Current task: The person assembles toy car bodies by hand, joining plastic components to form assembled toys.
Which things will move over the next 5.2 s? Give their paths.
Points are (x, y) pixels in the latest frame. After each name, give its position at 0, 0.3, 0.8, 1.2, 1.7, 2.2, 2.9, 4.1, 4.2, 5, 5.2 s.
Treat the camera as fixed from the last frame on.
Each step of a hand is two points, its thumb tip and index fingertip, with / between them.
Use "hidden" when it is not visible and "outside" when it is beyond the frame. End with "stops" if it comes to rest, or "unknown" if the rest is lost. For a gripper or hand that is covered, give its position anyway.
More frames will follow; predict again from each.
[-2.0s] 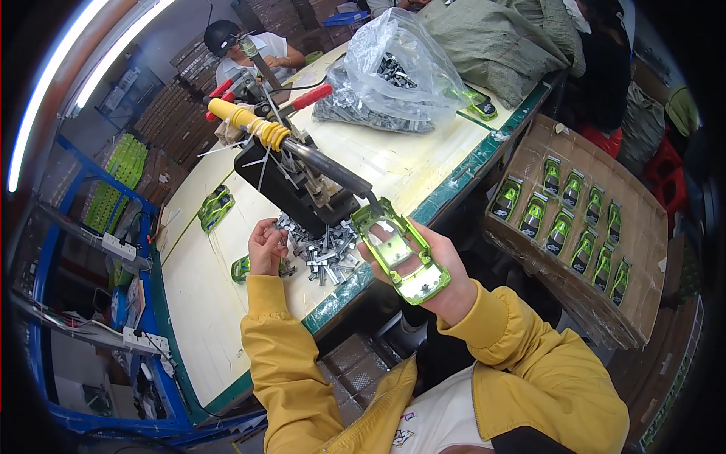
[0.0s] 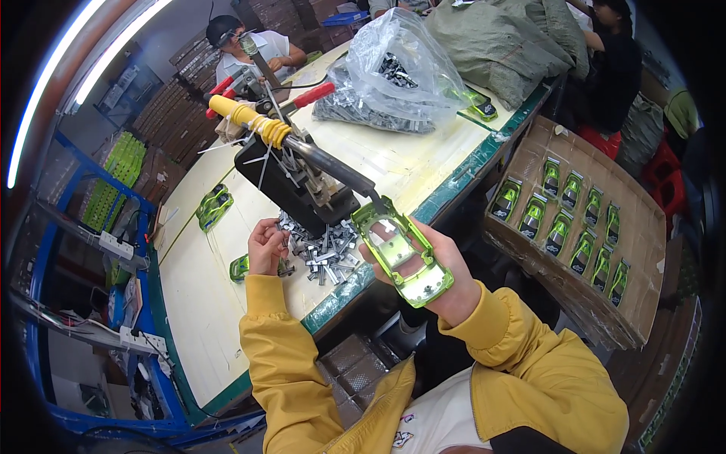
green toy car body: (402, 252) (402, 251) (417, 254) (607, 264) (636, 284) (634, 300) stops
green toy car body: (243, 268) (243, 268) (243, 268) (243, 268) (243, 268) (261, 266) (253, 267) (266, 287) (262, 287) (408, 257) (408, 255)
small gray toy part: (278, 230) (280, 231) hidden hidden hidden (234, 263) (234, 268) (250, 280) (247, 283) hidden hidden
left hand: (280, 231)/(276, 220) (278, 231)/(276, 220) (278, 228)/(271, 215) (251, 225)/(247, 211) (254, 228)/(251, 228) (231, 265)/(234, 266) (234, 270)/(235, 270) (247, 278)/(246, 269) (246, 275)/(246, 267) (272, 246)/(269, 243) (269, 241)/(267, 237)
right hand: (410, 220)/(379, 220) (408, 219)/(378, 221) (422, 226)/(395, 225) (602, 258)/(610, 245) (636, 288)/(645, 279) (501, 267)/(494, 260) (281, 273)/(256, 258) (274, 306)/(251, 289) (271, 308)/(247, 291) (417, 226)/(387, 228) (418, 220)/(386, 222)

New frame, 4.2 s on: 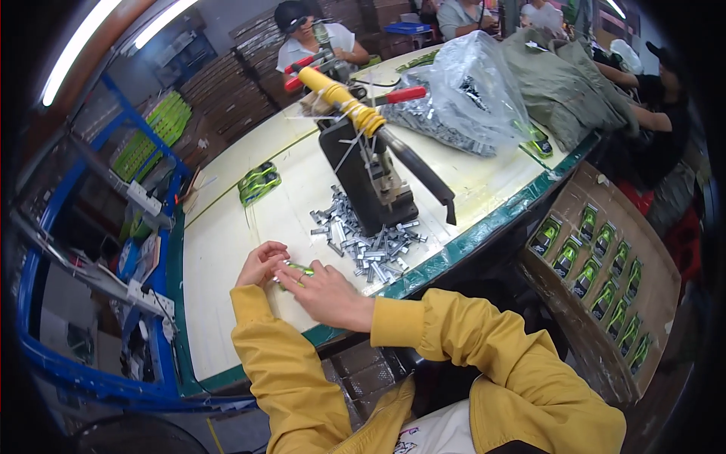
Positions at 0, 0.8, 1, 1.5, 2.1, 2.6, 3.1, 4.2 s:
green toy car body: (299, 272) (464, 271) (465, 268) (470, 264) (470, 263) (474, 259) (474, 260) (464, 260)
left hand: (282, 257)/(283, 249) (314, 233)/(312, 230) (313, 228)/(312, 223) (308, 226)/(308, 224) (304, 220)/(304, 224) (306, 219)/(304, 223) (308, 220)/(306, 223) (304, 215)/(305, 220)
right hand: (305, 295)/(286, 272) (475, 243)/(448, 239) (477, 237)/(449, 233) (482, 233)/(454, 226) (480, 231)/(455, 222) (485, 229)/(456, 223) (485, 228)/(457, 224) (473, 231)/(449, 226)

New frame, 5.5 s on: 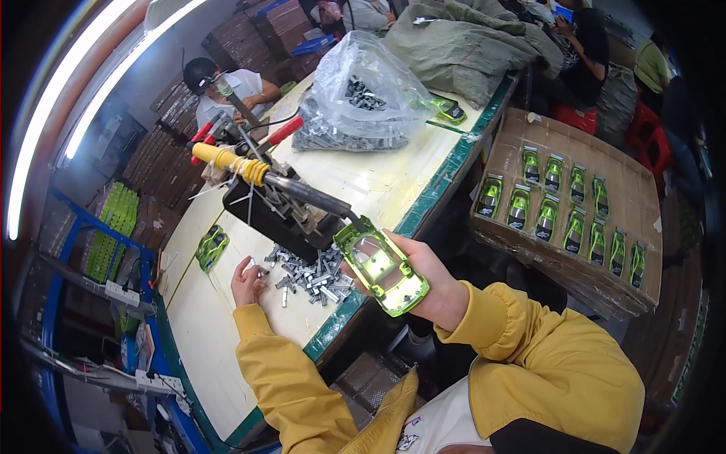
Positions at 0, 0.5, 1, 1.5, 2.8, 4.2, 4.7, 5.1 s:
green toy car body: (380, 267) (376, 268) (376, 265) (382, 260) (515, 165) (501, 156) stops
green toy car body: (216, 251) (216, 251) (216, 251) (216, 251) (216, 251) (211, 249) (217, 259) (249, 301)
green toy car body: (208, 243) (208, 243) (208, 243) (208, 243) (208, 243) (203, 241) (211, 247) (241, 283)
left hand: (254, 267)/(253, 260) (255, 267)/(254, 261) (255, 268)/(254, 262) (256, 267)/(255, 262) (248, 274)/(246, 270) (214, 236)/(198, 236) (208, 235)/(207, 244) (244, 271)/(236, 268)
right hand: (383, 232)/(353, 238) (383, 231)/(355, 240) (383, 232)/(352, 237) (386, 229)/(358, 234) (508, 155)/(517, 146) (335, 322)/(316, 325) (346, 330)/(325, 333) (329, 324)/(316, 326)

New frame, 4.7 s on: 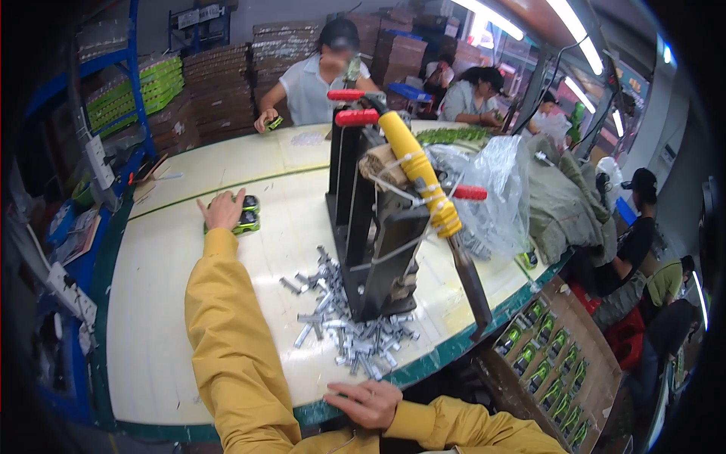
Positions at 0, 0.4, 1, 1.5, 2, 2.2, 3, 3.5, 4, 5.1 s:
green toy car body: (235, 224) (261, 311) (267, 329) (255, 334) (286, 368) (300, 362) (301, 354) (292, 347) (345, 393) (478, 373)
green toy car body: (237, 205) (262, 279) (262, 290) stops
small gray toy part: hidden hidden (234, 250) (221, 259) (244, 276) (243, 279) (272, 324) hidden hidden hidden
left hand: (240, 190)/(228, 196) (266, 266)/(255, 253) (234, 260)/(231, 259) (222, 263)/(218, 259) (240, 273)/(244, 265) (244, 281)/(246, 270) (276, 324)/(272, 319) (270, 324)/(261, 321) (305, 309)/(306, 300) (313, 317)/(322, 317)
right hand: (352, 400)/(334, 395) (341, 388)/(331, 385) (325, 383)/(312, 375) (268, 356)/(255, 319) (296, 378)/(291, 342) (305, 376)/(305, 341) (311, 373)/(316, 338) (292, 360)/(273, 333) (331, 398)/(327, 358) (481, 343)/(463, 337)

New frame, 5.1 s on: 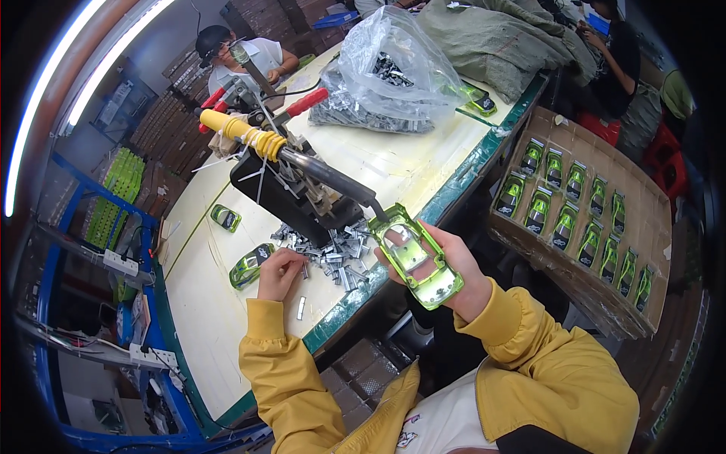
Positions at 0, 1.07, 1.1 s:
left hand: (297, 264)/(303, 261) (312, 273)/(305, 262) (312, 273)/(305, 263)

